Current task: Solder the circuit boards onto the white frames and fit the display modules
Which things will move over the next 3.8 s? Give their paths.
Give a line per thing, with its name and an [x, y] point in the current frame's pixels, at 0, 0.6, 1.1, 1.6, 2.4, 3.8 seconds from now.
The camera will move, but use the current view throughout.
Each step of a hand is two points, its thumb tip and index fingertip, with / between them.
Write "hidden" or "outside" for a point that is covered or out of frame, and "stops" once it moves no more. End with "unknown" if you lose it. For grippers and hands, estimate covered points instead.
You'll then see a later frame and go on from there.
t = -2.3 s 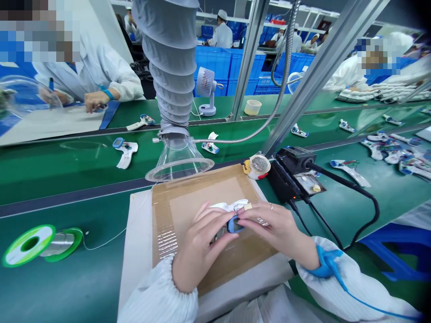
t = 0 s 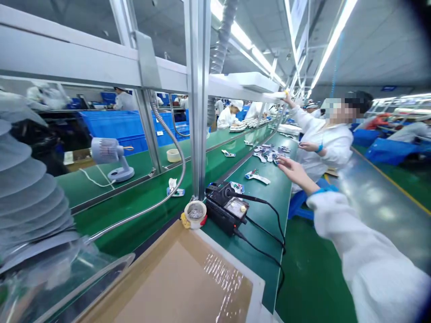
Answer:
right hand: [275, 161]/[276, 156] [297, 155]/[286, 153] outside outside outside outside

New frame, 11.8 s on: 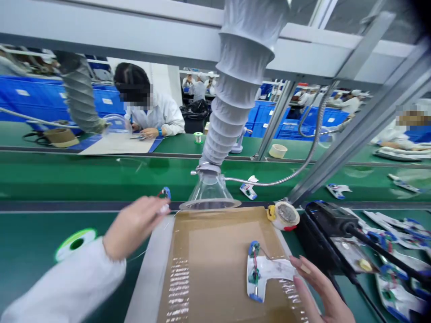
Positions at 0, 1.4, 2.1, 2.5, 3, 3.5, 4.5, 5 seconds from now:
white thermometer frame with blue display: [164, 196] [210, 268] [214, 275] [218, 275] [215, 277] [216, 284] [162, 198] [230, 197]
white thermometer frame with blue display: [264, 270] [264, 270] [264, 270] [264, 270] [264, 270] [264, 270] [259, 269] [228, 264]
left hand: [169, 211]/[172, 207] [211, 275]/[213, 251] [217, 283]/[219, 257] [218, 286]/[223, 263] [221, 286]/[209, 246] [207, 274]/[227, 258] [148, 191]/[158, 192] [210, 267]/[210, 240]
right hand: [296, 280]/[294, 260] [228, 276]/[214, 255] [231, 272]/[224, 268] [231, 269]/[228, 269] [235, 279]/[225, 280] [234, 284]/[224, 279] [256, 257]/[259, 238] [244, 269]/[235, 253]

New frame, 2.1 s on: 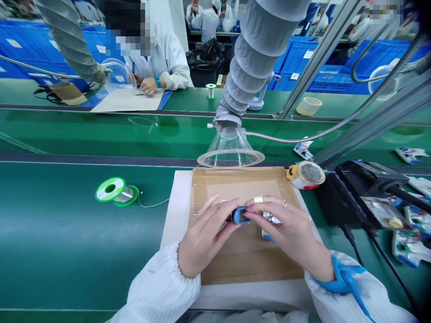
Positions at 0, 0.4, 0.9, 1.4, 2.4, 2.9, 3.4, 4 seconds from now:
white thermometer frame with blue display: [237, 215] [240, 216] [238, 218] [238, 223] [175, 151] [254, 145] stops
white thermometer frame with blue display: [271, 224] [271, 224] [271, 224] [271, 224] [274, 217] [249, 209] [241, 214] [243, 214]
left hand: [237, 223]/[241, 202] [237, 225]/[244, 207] [242, 225]/[231, 192] [229, 215]/[246, 205] [160, 145]/[171, 147] [230, 211]/[228, 189] [246, 224]/[248, 204] [246, 223]/[251, 203]
right hand: [251, 215]/[245, 212] [251, 213]/[248, 213] [253, 221]/[245, 221] [253, 225]/[245, 220] [272, 207]/[274, 192] [261, 215]/[254, 201] [247, 220]/[245, 194] [254, 224]/[248, 202]

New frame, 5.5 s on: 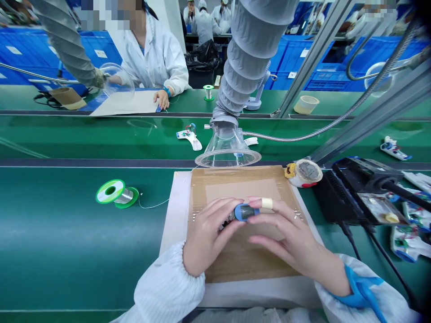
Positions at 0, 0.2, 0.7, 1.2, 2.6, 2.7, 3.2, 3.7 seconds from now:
white thermometer frame with blue display: [241, 214] [245, 218] [239, 222] [234, 226] [218, 213] [218, 213] [220, 215] [220, 218]
left hand: [246, 222]/[249, 206] [250, 231]/[253, 209] [233, 209]/[253, 206] [251, 232]/[253, 219] [208, 198]/[217, 198] [209, 198]/[219, 198] [211, 198]/[221, 199] [215, 204]/[224, 204]
right hand: [255, 232]/[249, 220] [259, 222]/[248, 218] [257, 226]/[247, 220] [250, 228]/[240, 223] [244, 212]/[240, 210] [244, 212]/[243, 213] [246, 212]/[247, 215] [244, 215]/[249, 196]

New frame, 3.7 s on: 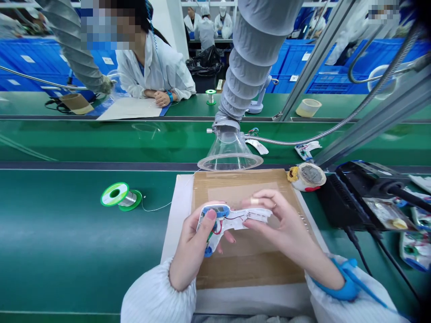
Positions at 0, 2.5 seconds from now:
white thermometer frame with blue display: [222, 222] [199, 153]
left hand: [218, 208]/[227, 207] [246, 231]/[250, 211]

